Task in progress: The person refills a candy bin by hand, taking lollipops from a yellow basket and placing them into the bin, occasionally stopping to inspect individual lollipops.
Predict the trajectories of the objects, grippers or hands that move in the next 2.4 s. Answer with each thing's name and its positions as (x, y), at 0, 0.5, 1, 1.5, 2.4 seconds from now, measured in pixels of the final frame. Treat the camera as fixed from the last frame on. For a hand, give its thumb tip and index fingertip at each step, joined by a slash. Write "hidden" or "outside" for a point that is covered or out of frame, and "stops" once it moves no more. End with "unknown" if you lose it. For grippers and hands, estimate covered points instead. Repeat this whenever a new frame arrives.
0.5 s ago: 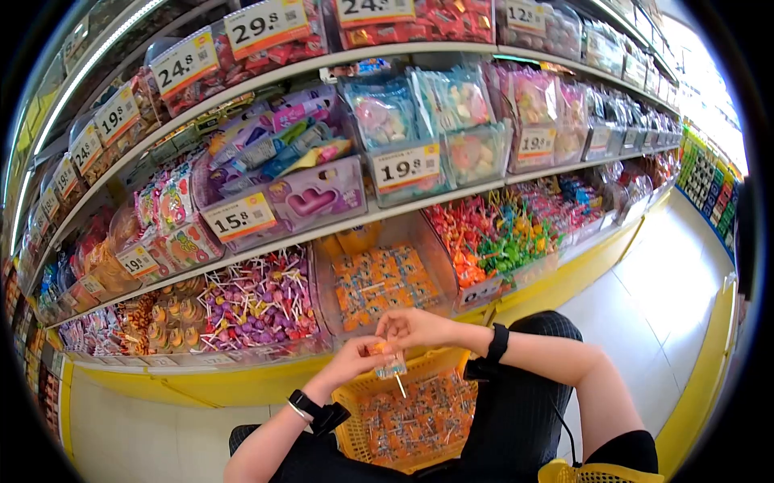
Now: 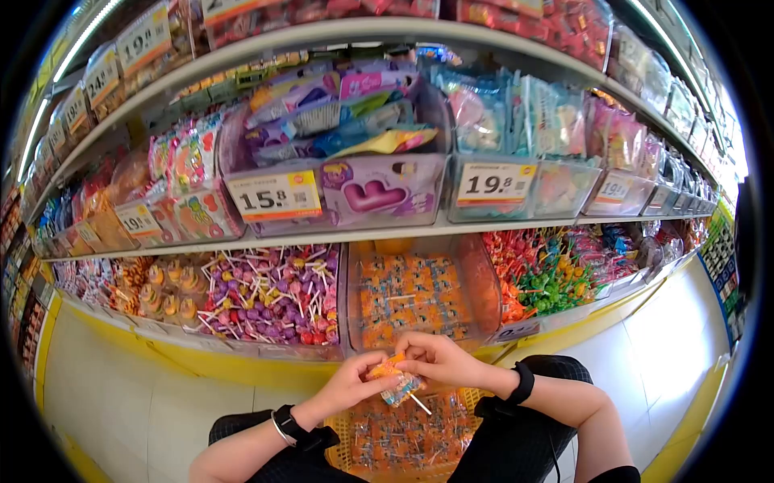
lollipop in orange cartoon wrapper: (394, 382) (393, 390) (385, 398) (384, 378) (381, 378)
left hand: (401, 376)/(399, 372) (390, 369)/(387, 369) (388, 369)/(387, 374) (378, 352)/(376, 358) (371, 354)/(370, 360)
right hand: (404, 365)/(405, 358) (396, 367)/(397, 363) (397, 390)/(408, 392) (401, 373)/(401, 384) (406, 388)/(411, 396)

